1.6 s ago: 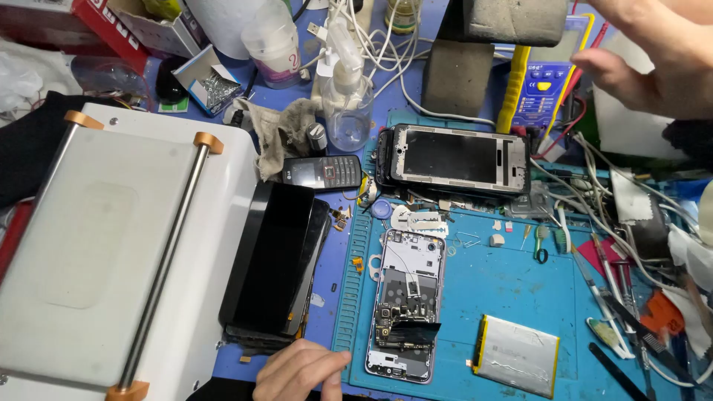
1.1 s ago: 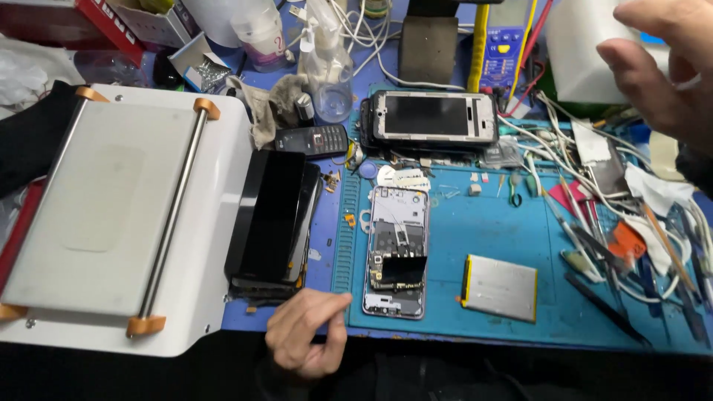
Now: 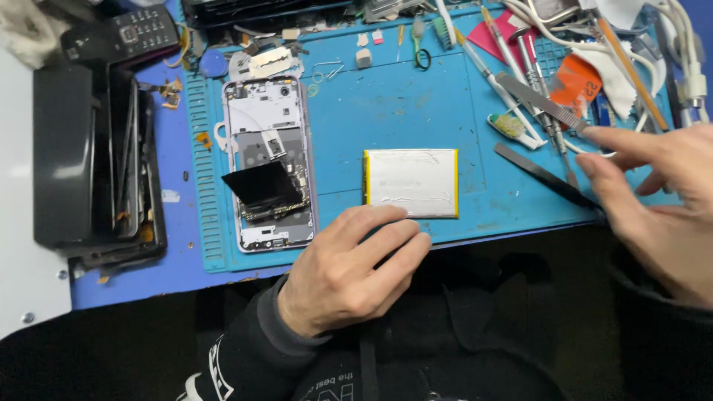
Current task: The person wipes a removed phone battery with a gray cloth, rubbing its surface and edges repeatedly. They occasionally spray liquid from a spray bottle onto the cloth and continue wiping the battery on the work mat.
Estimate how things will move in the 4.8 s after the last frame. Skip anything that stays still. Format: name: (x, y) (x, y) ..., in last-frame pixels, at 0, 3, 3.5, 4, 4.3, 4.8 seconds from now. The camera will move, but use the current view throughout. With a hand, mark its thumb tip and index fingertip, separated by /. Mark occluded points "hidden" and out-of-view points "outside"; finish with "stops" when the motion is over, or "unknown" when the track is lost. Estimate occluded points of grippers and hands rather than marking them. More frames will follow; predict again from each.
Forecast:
left hand: (409, 257)/(423, 238) (396, 240)/(409, 230) (398, 238)/(416, 228) (382, 240)/(396, 230) (400, 258)/(404, 243) (407, 269)/(404, 259)

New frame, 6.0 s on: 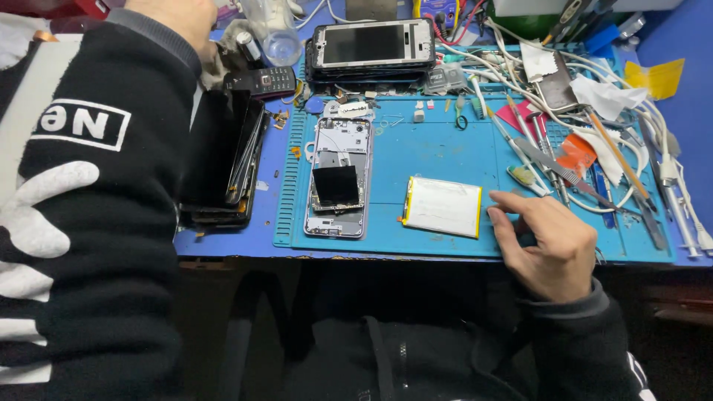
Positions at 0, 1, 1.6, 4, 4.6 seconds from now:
gray cloth: (212, 65) hidden (345, 357) (187, 269) (48, 278)
clear plastic spray bottle: (277, 36) (277, 36) (277, 36) hidden (230, 316)
left hand: (221, 39)/(209, 12) (88, 292)/(78, 247) (330, 389)/(331, 331) (133, 254)/(180, 231) (12, 248)/(113, 173)
right hand: (492, 211)/(498, 193) (491, 206)/(495, 190) (480, 270)/(485, 227) unknown

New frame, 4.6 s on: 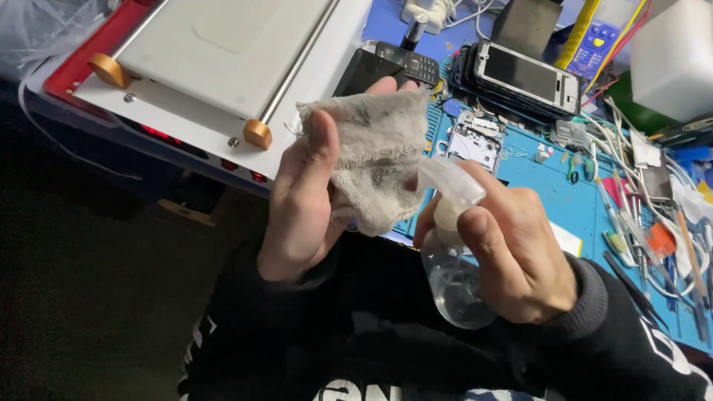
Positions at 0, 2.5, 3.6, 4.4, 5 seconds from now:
gray cloth: (373, 156) (407, 214) (580, 339) (609, 307) (603, 275)
clear plastic spray bottle: (455, 258) outside hidden hidden hidden
left hand: (316, 112)/(384, 85) (387, 159)/(448, 169) (569, 363)/(569, 361) (567, 289)/(584, 269) (557, 288)/(579, 264)
right hand: (473, 212)/(421, 183) (526, 18)/outside (632, 340)/(627, 333) (635, 332)/(603, 310) (631, 300)/(605, 270)

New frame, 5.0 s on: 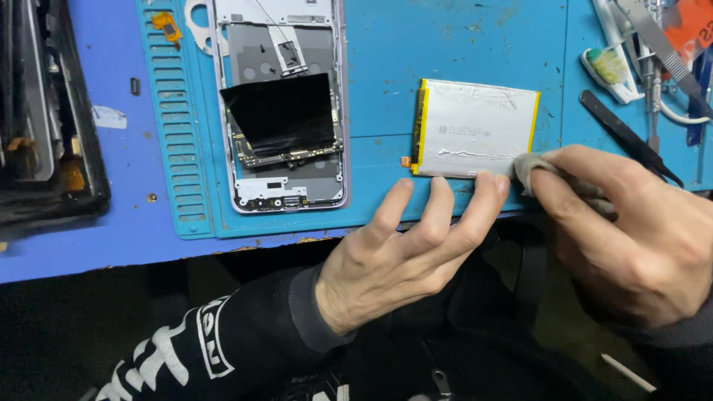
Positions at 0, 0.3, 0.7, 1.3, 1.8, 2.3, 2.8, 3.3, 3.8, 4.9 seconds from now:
gray cloth: (540, 173) (547, 179) (539, 164) (542, 190) (535, 183) (503, 176) (502, 176) (496, 179) (465, 187) (461, 188)
left hand: (462, 220)/(495, 178) (460, 219)/(493, 180) (463, 221)/(494, 184) (467, 221)/(501, 185) (465, 223)/(503, 186) (469, 230)/(493, 199) (465, 231)/(497, 204) (464, 234)/(493, 205) (466, 240)/(482, 217) (458, 247)/(451, 248)
right hand: (579, 205)/(542, 171) (583, 196)/(549, 169) (581, 199)/(547, 173) (579, 194)/(551, 174) (574, 199)/(539, 171) (559, 196)/(517, 174) (546, 186)/(505, 168) (531, 186)/(496, 170) (509, 199)/(479, 178) (494, 205)/(465, 185)

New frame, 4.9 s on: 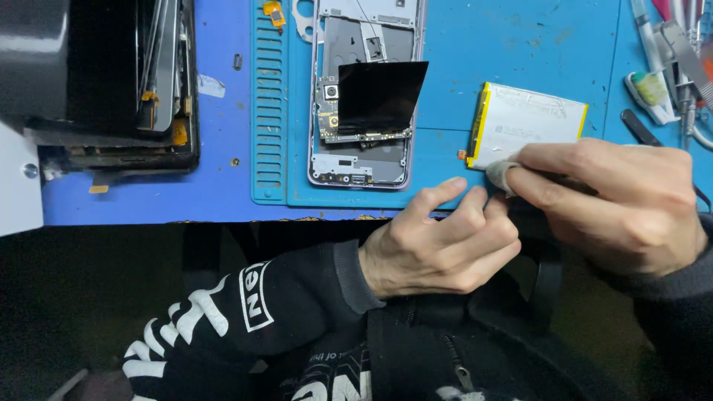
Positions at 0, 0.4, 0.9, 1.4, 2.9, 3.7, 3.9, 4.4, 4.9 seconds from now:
gray cloth: (504, 175) (488, 171) (487, 167) (495, 163) (535, 158) (535, 154) (509, 151) (506, 157) (501, 162)
right hand: (534, 193)/(509, 171) (530, 189)/(507, 168) (534, 181)/(507, 164) (543, 176)/(512, 162) (563, 158)/(530, 149) (564, 149)/(535, 140) (556, 148)/(528, 141) (547, 146)/(522, 141) (536, 151)/(514, 147)

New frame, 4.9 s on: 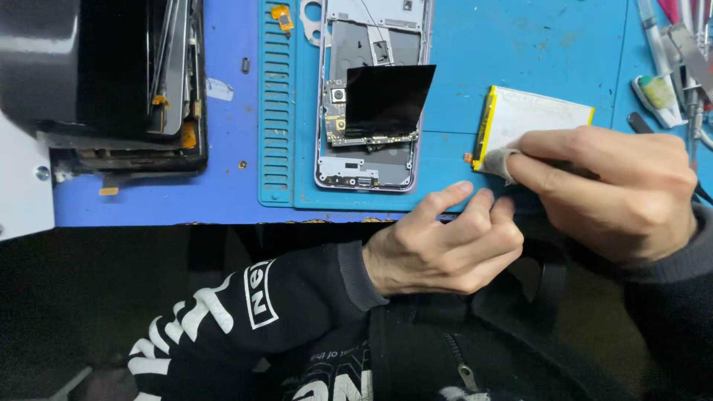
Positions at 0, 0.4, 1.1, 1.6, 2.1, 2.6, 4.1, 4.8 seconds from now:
gray cloth: (501, 163) (507, 132) (502, 149) (554, 164) (518, 145) (553, 156) (497, 183) (523, 187)
right hand: (536, 152)/(514, 148) (541, 150)/(519, 143) (553, 160)/(518, 146) (584, 164)/(557, 156) (577, 157)/(548, 147) (583, 158)/(556, 149) (555, 214)/(515, 180) (578, 223)/(533, 187)

